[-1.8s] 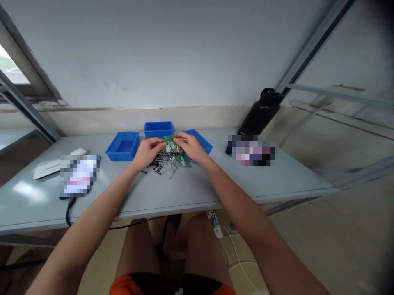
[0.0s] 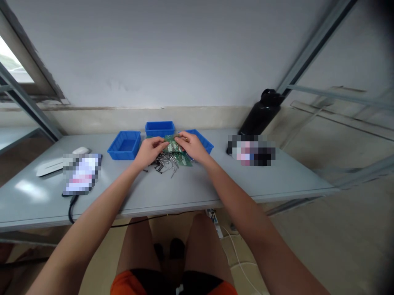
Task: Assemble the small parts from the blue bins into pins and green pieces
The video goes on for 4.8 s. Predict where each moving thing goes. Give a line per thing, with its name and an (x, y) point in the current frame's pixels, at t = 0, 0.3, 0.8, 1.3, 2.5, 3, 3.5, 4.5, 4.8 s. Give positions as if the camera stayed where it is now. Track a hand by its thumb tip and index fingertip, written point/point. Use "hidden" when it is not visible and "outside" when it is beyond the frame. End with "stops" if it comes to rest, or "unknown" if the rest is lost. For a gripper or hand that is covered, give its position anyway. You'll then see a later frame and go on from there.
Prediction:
small green plastic bag: (172, 145) (171, 145) (169, 142) (172, 143) (170, 144) (170, 140) (189, 142) hidden hidden
left hand: (168, 144)/(165, 149) (168, 143)/(164, 149) (168, 143)/(169, 146) (168, 144)/(167, 144) (164, 141)/(165, 142) (164, 142)/(166, 141) (166, 151)/(170, 150) (166, 153)/(168, 153) (167, 148)/(168, 150)
right hand: (174, 139)/(176, 142) (173, 139)/(174, 140) (168, 144)/(168, 142) (171, 141)/(173, 141) (174, 139)/(173, 140) (173, 142)/(173, 140) (190, 132)/(189, 131) (181, 142)/(177, 143) (180, 133)/(178, 133)

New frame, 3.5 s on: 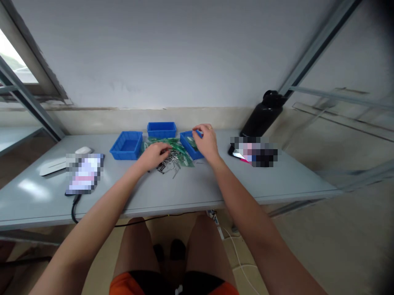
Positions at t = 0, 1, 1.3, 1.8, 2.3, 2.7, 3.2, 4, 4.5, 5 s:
small green plastic bag: hidden (177, 144) (176, 137) (175, 136) (175, 138) (174, 138) (174, 138) (173, 140) stops
left hand: (169, 151)/(172, 150) (168, 153)/(171, 153) (170, 148)/(171, 150) (167, 141)/(168, 141) (167, 141)/(168, 133) (167, 141)/(168, 139) stops
right hand: (193, 132)/(191, 131) (183, 142)/(180, 143) (183, 133)/(181, 133) (178, 139)/(180, 130) (174, 142)/(176, 139) (174, 141)/(176, 143) (176, 137)/(179, 142) (176, 139)/(177, 141) (177, 140)/(175, 137) (177, 141)/(173, 138)

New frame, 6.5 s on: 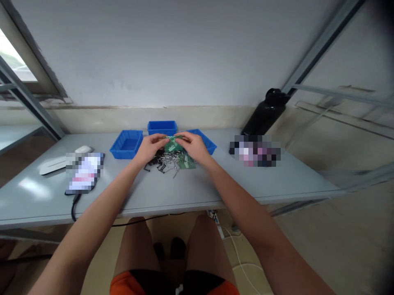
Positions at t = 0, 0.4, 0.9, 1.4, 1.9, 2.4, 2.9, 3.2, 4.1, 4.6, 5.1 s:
small green plastic bag: (172, 143) (171, 140) (173, 139) (172, 137) (173, 139) (192, 128) hidden hidden hidden hidden hidden
small green plastic bag: (187, 163) (187, 163) (187, 163) (187, 163) (187, 163) (187, 163) (187, 163) (187, 163) (185, 159) (175, 150) (172, 146)
left hand: (169, 140)/(169, 140) (166, 138)/(164, 140) (165, 138)/(164, 140) (169, 140)/(171, 139) (167, 139)/(165, 137) (169, 145)/(170, 142) (184, 176)/(184, 166) (180, 170)/(183, 167) (181, 167)/(179, 167) (170, 147)/(170, 148) (166, 140)/(167, 141)
right hand: (175, 140)/(173, 137) (176, 138)/(177, 143) (179, 135)/(179, 139) (170, 143)/(171, 138) (178, 136)/(178, 138) (193, 127)/(193, 130) (187, 132)/(186, 132) (185, 134)/(182, 133) (184, 135)/(181, 134) (180, 137)/(178, 137) (174, 145)/(174, 146)

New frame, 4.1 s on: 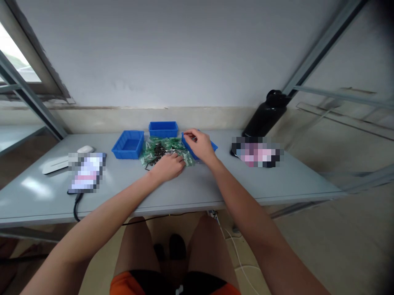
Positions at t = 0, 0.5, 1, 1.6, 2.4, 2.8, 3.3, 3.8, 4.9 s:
small green plastic bag: (187, 160) (176, 150) (173, 146) (174, 141) stops
left hand: (183, 167)/(180, 167) (171, 148)/(171, 149) (168, 141)/(168, 141) (169, 139)/(170, 141) (174, 142)/(168, 150) (171, 139)/(167, 150) (173, 140)/(168, 149) (171, 137)/(168, 147) (175, 141)/(175, 143)
right hand: (185, 136)/(182, 135) (181, 138)/(180, 138) (176, 145)/(175, 147) (178, 141)/(179, 144) (178, 138)/(184, 145) (176, 144)/(179, 145) (177, 139)/(182, 145) (179, 137)/(183, 146) (174, 142)/(174, 141)

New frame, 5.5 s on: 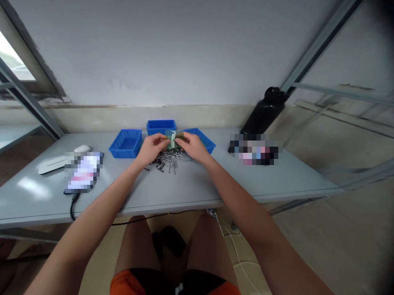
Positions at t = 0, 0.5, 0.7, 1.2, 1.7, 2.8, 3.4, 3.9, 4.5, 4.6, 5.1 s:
small green plastic bag: (174, 138) (173, 138) (173, 138) (172, 141) (174, 142) (196, 128) hidden hidden hidden hidden hidden
small green plastic bag: hidden hidden hidden hidden hidden hidden hidden (171, 144) (169, 140) (169, 137) (170, 136)
left hand: (170, 141)/(169, 143) (169, 139)/(167, 141) (168, 139)/(167, 140) (168, 142)/(169, 142) (167, 140)/(172, 137) (165, 145)/(167, 144) (165, 151)/(167, 150) (165, 150)/(167, 149) (165, 145)/(166, 144) (166, 143)/(166, 143) (165, 139)/(165, 139)
right hand: (175, 139)/(173, 141) (177, 138)/(176, 141) (177, 138)/(178, 142) (175, 140)/(174, 142) (178, 138)/(177, 140) (202, 127)/(202, 124) (180, 136)/(178, 133) (174, 150)/(172, 149) (176, 140)/(169, 136) (176, 138)/(170, 134) (174, 139)/(175, 135)

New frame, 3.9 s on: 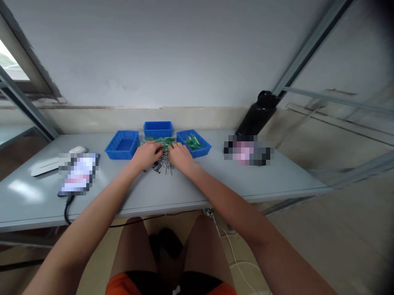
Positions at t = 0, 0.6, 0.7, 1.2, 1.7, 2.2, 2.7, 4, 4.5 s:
small green plastic bag: (167, 145) (166, 141) stops
left hand: (162, 151)/(164, 150) (162, 146)/(162, 146) (163, 145)/(163, 144) (162, 140)/(161, 140) (163, 142)/(161, 139) (163, 141)/(164, 137) (168, 148)/(167, 134) (165, 144)/(162, 130) (165, 142)/(163, 130)
right hand: (170, 151)/(169, 150) (173, 141)/(166, 137) (172, 139)/(167, 136) (171, 140)/(172, 136) (171, 138)/(171, 134) (168, 144)/(171, 130) (167, 144)/(169, 141) (169, 144)/(170, 141) (169, 146)/(169, 131)

